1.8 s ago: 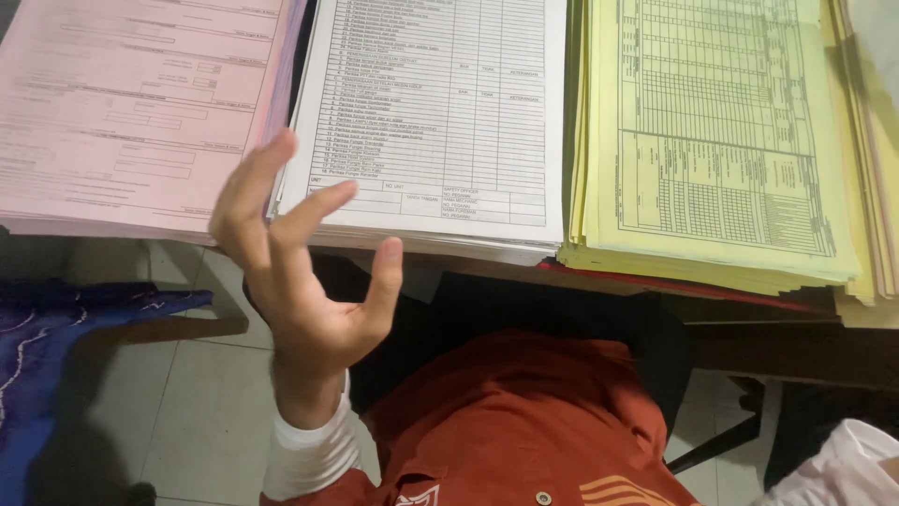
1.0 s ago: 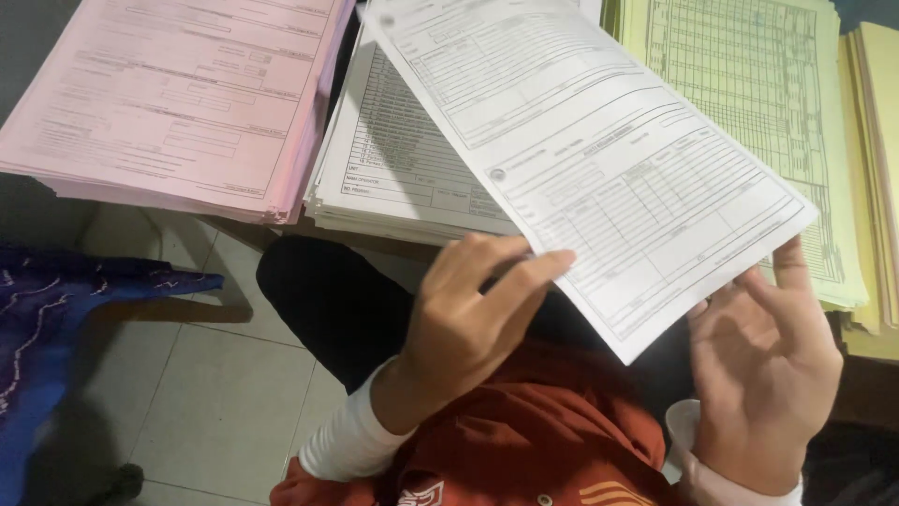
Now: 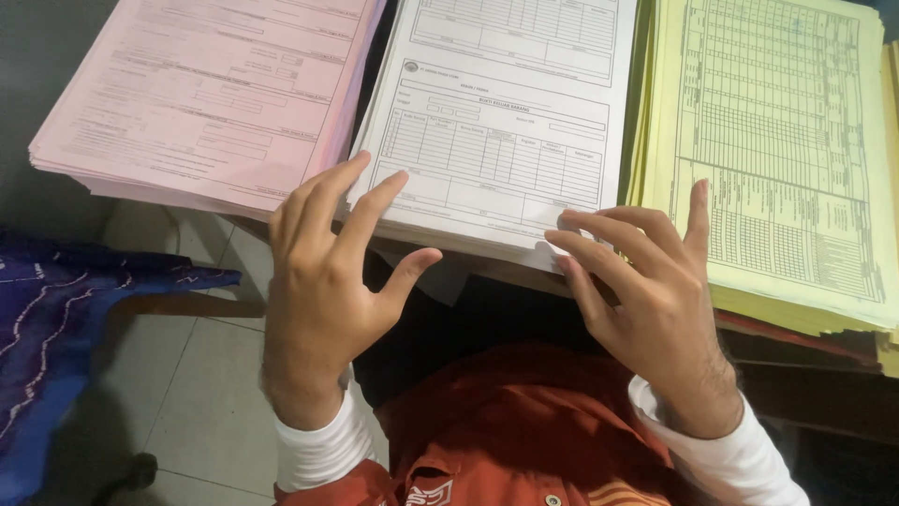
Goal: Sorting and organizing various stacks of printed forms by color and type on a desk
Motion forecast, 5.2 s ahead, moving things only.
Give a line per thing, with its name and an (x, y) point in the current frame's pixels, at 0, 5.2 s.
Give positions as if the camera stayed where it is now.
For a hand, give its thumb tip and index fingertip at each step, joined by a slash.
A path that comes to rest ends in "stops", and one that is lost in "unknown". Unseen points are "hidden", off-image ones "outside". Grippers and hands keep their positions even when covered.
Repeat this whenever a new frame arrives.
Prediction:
white form with two tables: (506, 98) (496, 131)
left hand: (438, 251)/(400, 178) (641, 287)/(650, 244)
right hand: (556, 257)/(553, 240) outside

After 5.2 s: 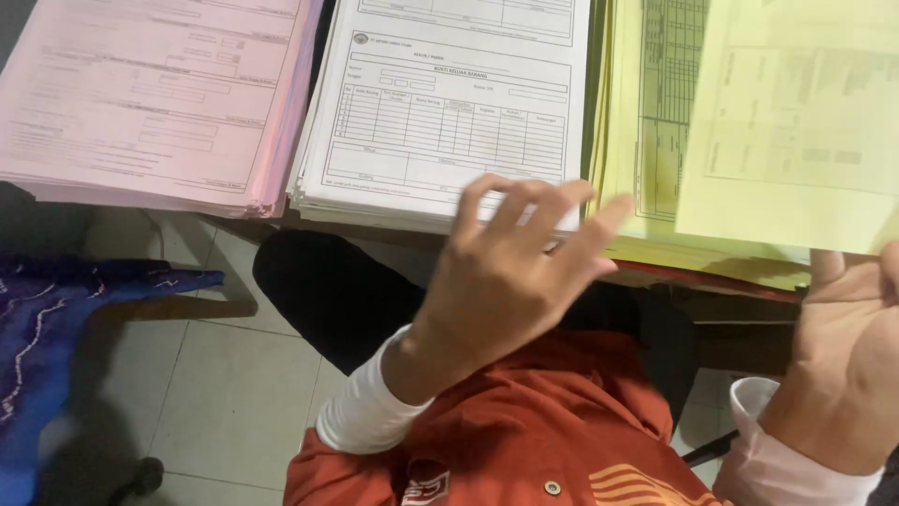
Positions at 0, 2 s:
yellow landscape form with logo: (801, 105) (725, 125)
left hand: (617, 244)/(620, 197) (672, 257)/(663, 230)
right hand: (896, 243)/outside (741, 245)/(745, 215)

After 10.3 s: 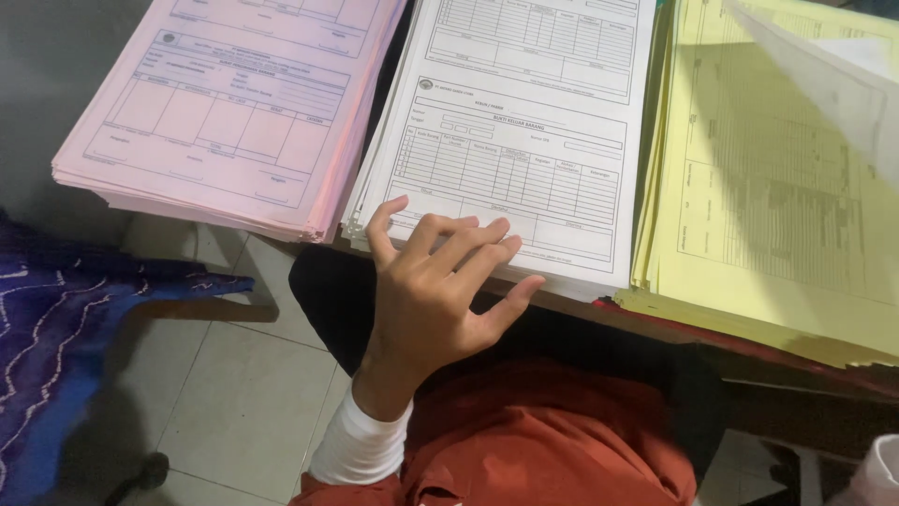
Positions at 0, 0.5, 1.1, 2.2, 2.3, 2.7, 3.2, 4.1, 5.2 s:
white form with two tables: hidden (732, 101) (513, 122) (491, 115) (490, 116) (488, 123) (493, 117) (486, 115) (479, 117)
left hand: (547, 276)/(514, 252) (527, 271)/(506, 254) (432, 252)/(442, 242) (390, 233)/(383, 225) (390, 233)/(383, 227) (527, 291)/(527, 231) (520, 289)/(509, 232) (501, 266)/(508, 228) (547, 285)/(528, 201)

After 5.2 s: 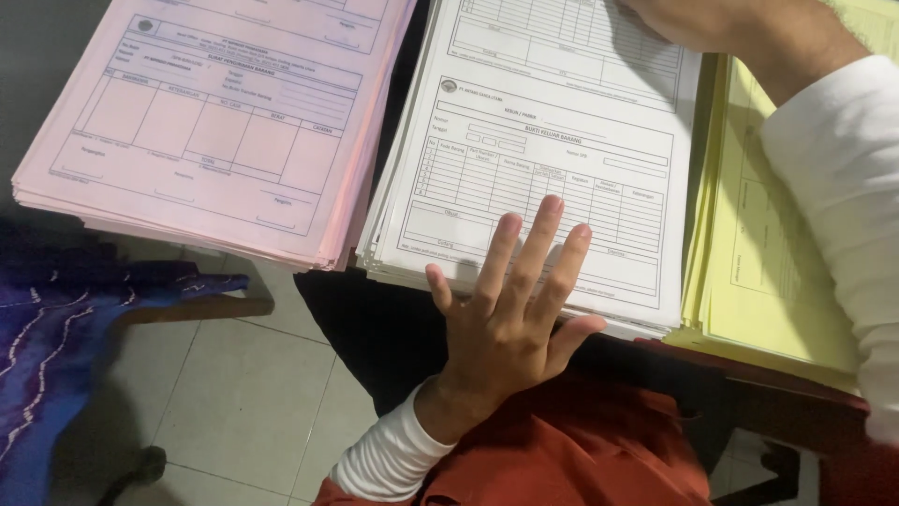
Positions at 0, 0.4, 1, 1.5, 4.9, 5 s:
left hand: (611, 330)/(586, 230) (600, 322)/(567, 236) (590, 322)/(565, 248) (588, 325)/(565, 249) (653, 328)/(598, 255) (704, 366)/(700, 297)

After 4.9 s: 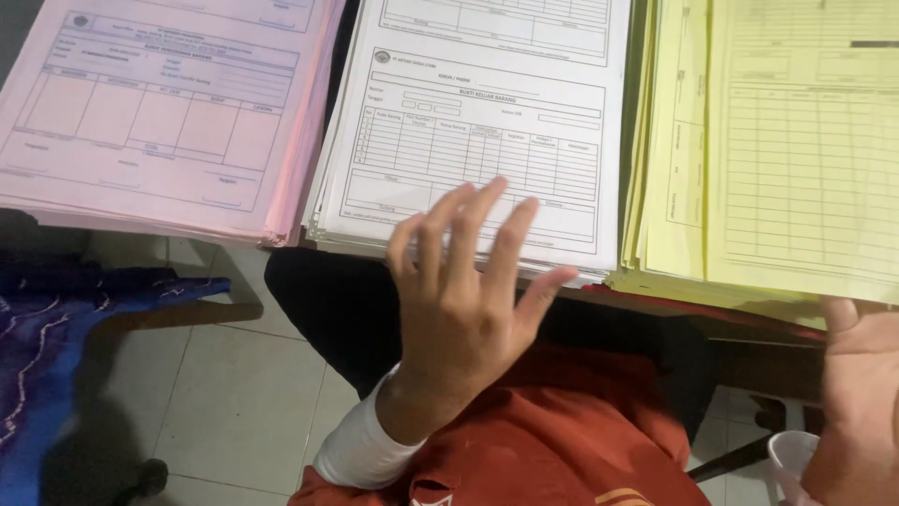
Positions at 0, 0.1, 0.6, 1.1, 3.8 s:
yellow form with grid table: (815, 126) (816, 133) (807, 159) (801, 160) hidden
pink checklist form with black print: hidden hidden hidden outside (748, 85)
left hand: (583, 274)/(527, 208) (644, 311)/(626, 240) (698, 290)/(682, 234) (703, 288)/(693, 233) (660, 289)/(672, 307)
right hand: (862, 296)/(865, 317) outside unknown

